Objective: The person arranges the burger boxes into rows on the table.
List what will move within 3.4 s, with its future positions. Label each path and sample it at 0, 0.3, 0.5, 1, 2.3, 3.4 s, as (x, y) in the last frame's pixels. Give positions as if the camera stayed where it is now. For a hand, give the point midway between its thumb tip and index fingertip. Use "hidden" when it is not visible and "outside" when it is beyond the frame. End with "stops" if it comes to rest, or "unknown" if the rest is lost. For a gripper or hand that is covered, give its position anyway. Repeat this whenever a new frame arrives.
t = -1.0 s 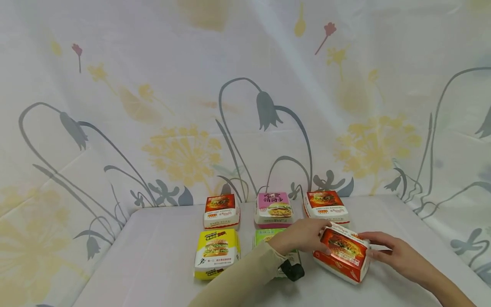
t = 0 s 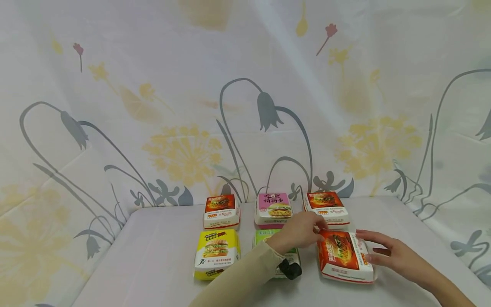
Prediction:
left hand: (327, 235) (333, 242) (333, 246) (328, 242) (333, 241) (336, 241)
right hand: (359, 241) (359, 243) (359, 245) (364, 251) (361, 255) (365, 252)

